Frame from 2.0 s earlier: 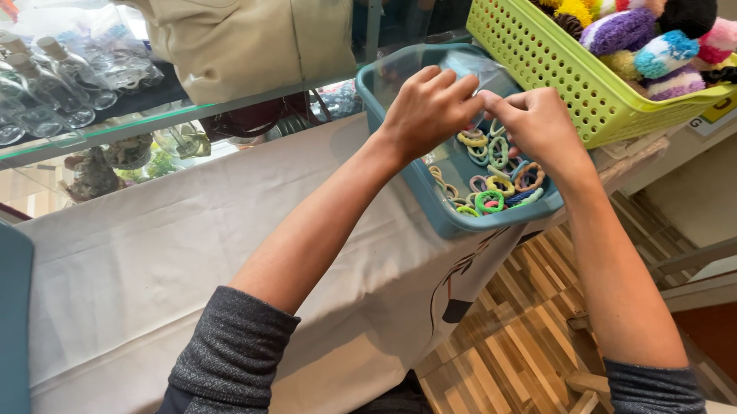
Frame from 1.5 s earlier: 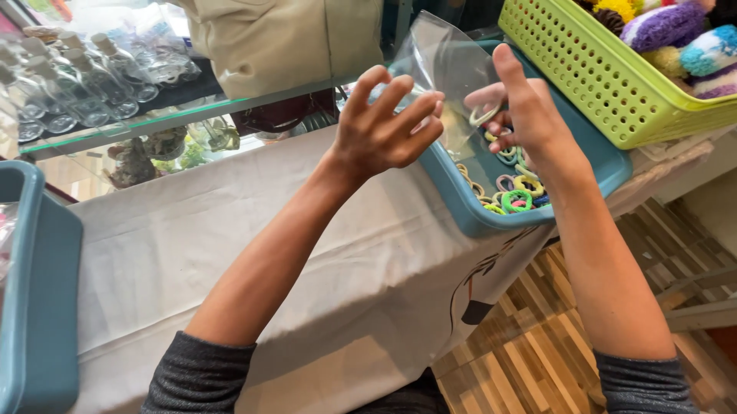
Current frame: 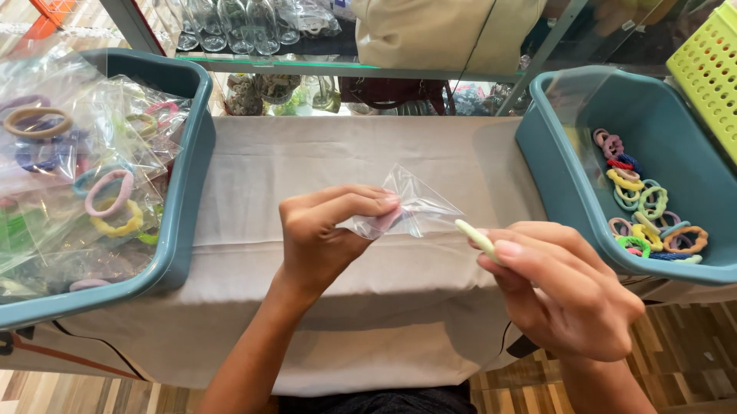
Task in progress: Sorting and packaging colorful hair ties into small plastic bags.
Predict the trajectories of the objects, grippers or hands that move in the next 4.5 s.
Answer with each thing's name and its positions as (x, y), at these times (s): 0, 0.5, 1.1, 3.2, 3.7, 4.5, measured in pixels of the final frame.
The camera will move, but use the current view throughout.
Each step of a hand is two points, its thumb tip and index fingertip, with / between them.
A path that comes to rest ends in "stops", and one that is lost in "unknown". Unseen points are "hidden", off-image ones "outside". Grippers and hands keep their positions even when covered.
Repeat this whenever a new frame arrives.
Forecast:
pale green hair tie: (477, 239) (424, 228) (398, 200) hidden hidden hidden
small clear plastic bag: (405, 207) (413, 212) (371, 204) hidden hidden hidden
left hand: (394, 207)/(388, 202) (404, 222)/(401, 210) (373, 206)/(368, 192) (387, 151)/(382, 129) (582, 126)/(578, 115) (567, 172)/(585, 155)
right hand: (491, 241)/(523, 231) (445, 235)/(440, 228) (394, 223)/(401, 172) unknown

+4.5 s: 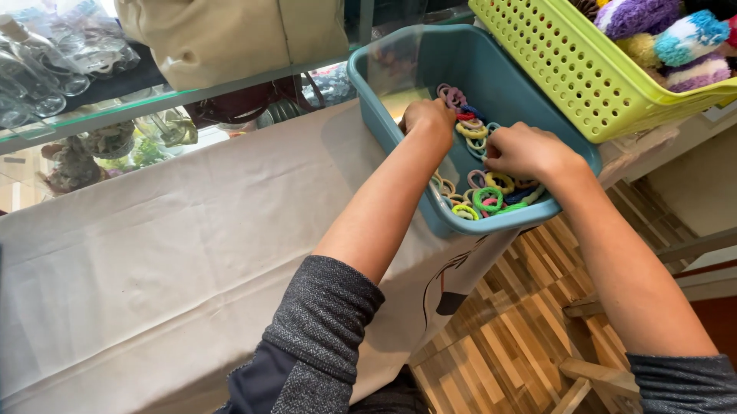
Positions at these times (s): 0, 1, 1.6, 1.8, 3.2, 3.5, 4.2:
pale green hair tie: hidden hidden hidden hidden (506, 117) (467, 86) (216, 185)
small clear plastic bag: hidden hidden hidden hidden (466, 73) (439, 64) (124, 164)
left hand: (431, 141)/(442, 118) (434, 139)/(446, 125) (436, 138)/(452, 120) (450, 130)/(458, 111) (448, 80)/(460, 55) (416, 48)/(422, 44) (133, 214)/(116, 191)
right hand: (488, 166)/(493, 162) (478, 158)/(484, 155) (479, 154)/(485, 149) (482, 153)/(487, 147) (507, 121)/(516, 114) (470, 91)/(478, 83) (223, 181)/(226, 166)

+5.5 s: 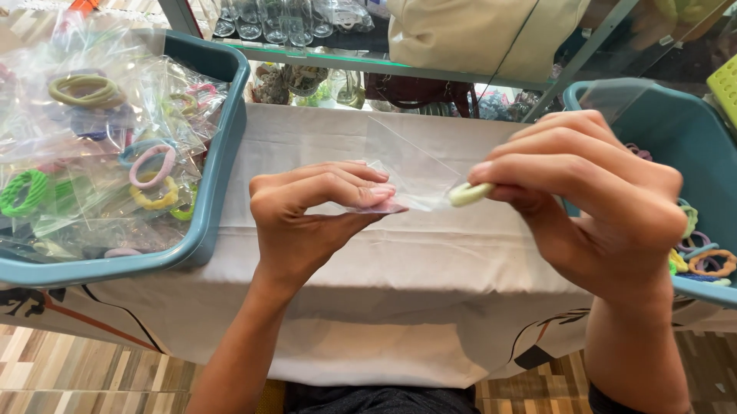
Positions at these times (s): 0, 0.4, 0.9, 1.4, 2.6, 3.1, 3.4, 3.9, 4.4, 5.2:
pale green hair tie: (471, 193) (493, 233) (443, 194) (461, 234) (458, 217) (479, 239) (520, 309) (536, 326) (490, 311) (485, 282)
small clear plastic bag: (405, 178) (411, 189) (406, 214) (407, 191) (424, 228) (414, 245) (435, 257) (443, 257) (438, 255) (431, 274)
left hand: (395, 203)/(380, 192) (399, 212)/(382, 201) (401, 223)/(391, 208) (410, 221)/(385, 210) (422, 234)/(422, 194) (433, 248)/(437, 228) (439, 273)/(434, 256) (448, 269)/(442, 259) (441, 267)/(438, 254) (429, 270)/(432, 255)
right hand: (482, 179)/(489, 163) (517, 192)/(515, 189) (476, 208)/(453, 197) (465, 247)/(478, 227) (467, 221)/(474, 206) (466, 248)/(483, 235) (529, 336)/(537, 308) (497, 338)/(491, 310) (451, 315)/(429, 290) (476, 305)/(437, 262)

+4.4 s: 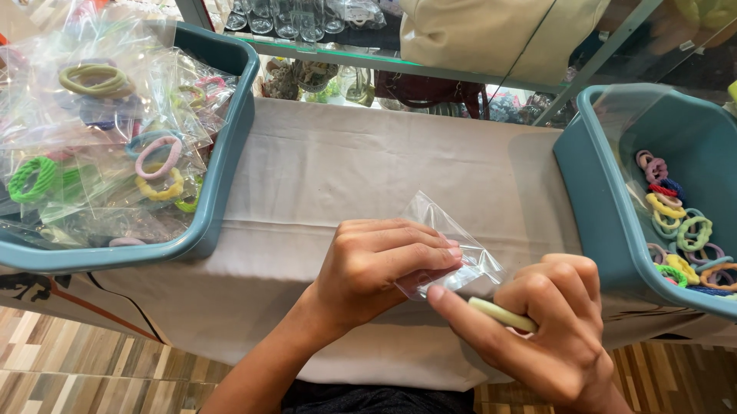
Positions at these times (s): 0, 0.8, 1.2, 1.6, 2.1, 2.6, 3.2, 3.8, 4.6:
pale green hair tie: (502, 314) (497, 284) (485, 283) (475, 281) (463, 280) (466, 300) (482, 286) (497, 297) (458, 273)
small clear plastic bag: (449, 255) (441, 275) (426, 275) (430, 279) (429, 284) (426, 289) (425, 279) (425, 271) (429, 255)
left hand: (452, 268)/(450, 255) (438, 270)/(442, 256) (437, 279)/(441, 266) (443, 283)/(452, 250) (440, 280)/(440, 258) (433, 286)/(436, 263) (424, 281)/(417, 270) (409, 280)/(405, 273) (427, 277)/(416, 259)
right hand: (461, 317)/(440, 291) (486, 308)/(448, 263) (477, 300)/(447, 272) (468, 289)/(454, 266) (460, 287)/(462, 267) (476, 296)/(466, 272) (495, 265)/(483, 234) (529, 319)/(509, 286) (493, 306)/(465, 262)

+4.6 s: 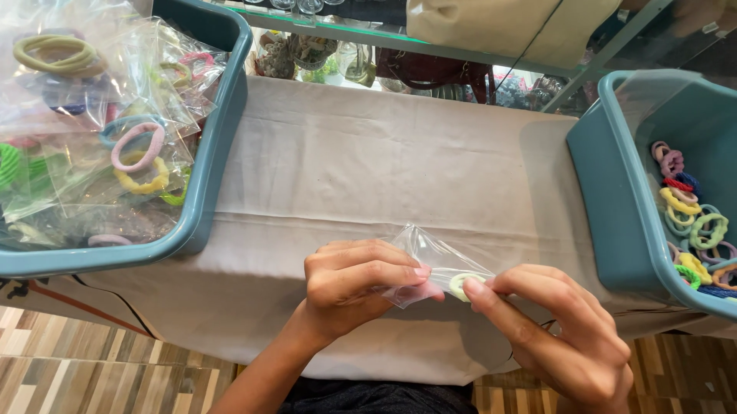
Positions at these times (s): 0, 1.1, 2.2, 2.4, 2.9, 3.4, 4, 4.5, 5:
pale green hair tie: (469, 286) (375, 162) (64, 113) (49, 157) (54, 208) stops
small clear plastic bag: (438, 267) (380, 145) (46, 87) (29, 128) (61, 199) stops
left hand: (434, 290)/(423, 272) (339, 249)/(294, 186) (288, 347)/(280, 328) (292, 345)/(284, 325) (291, 345)/(285, 325) (285, 307)/(284, 285) (535, 124)/(547, 92) (676, 202)/(695, 194) (637, 220)/(648, 218)
right hand: (506, 324)/(479, 279) (413, 138)/(422, 122) (84, 50)/(31, 37) (33, 125)/(46, 83) (27, 192)/(9, 123) (157, 71)/outside outside outside (719, 265)/(707, 254)

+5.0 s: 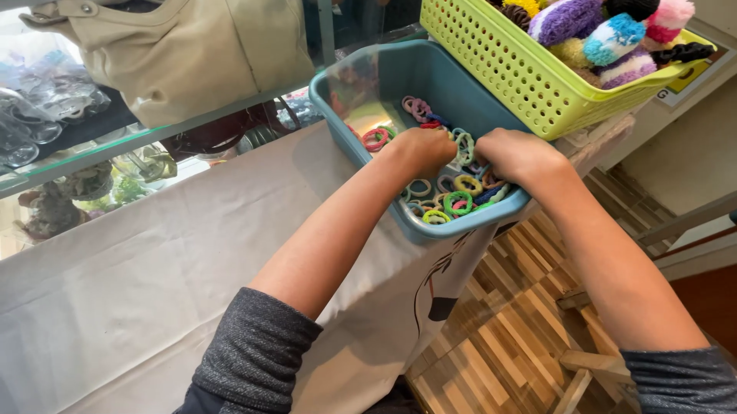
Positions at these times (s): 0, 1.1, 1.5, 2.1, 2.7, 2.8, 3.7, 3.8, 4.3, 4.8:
light blue hair tie: hidden (425, 97) (363, 129) (236, 190) (224, 228) (216, 241) (170, 352) (171, 349) (172, 334) (146, 343)
small clear plastic bag: hidden (379, 95) (296, 156) (178, 233) (209, 272) (211, 281) (176, 297) (176, 296) (175, 298) (166, 305)
left hand: (427, 169)/(434, 163) (356, 85)/(354, 85) (275, 164)/(260, 177) (140, 216)/(125, 255) (159, 319)/(122, 244) (212, 340)/(122, 269) (176, 316)/(143, 321) (175, 318)/(142, 321) (181, 315)/(151, 320) (170, 315)/(140, 319)
right hand: (493, 170)/(483, 165) (435, 104)/(421, 96) (386, 146)/(359, 129) (263, 237)/(223, 203) (239, 261)/(219, 253) (237, 271)/(216, 262) (207, 343)/(185, 328) (207, 336)/(181, 322) (209, 316)/(183, 305) (180, 339)/(152, 332)

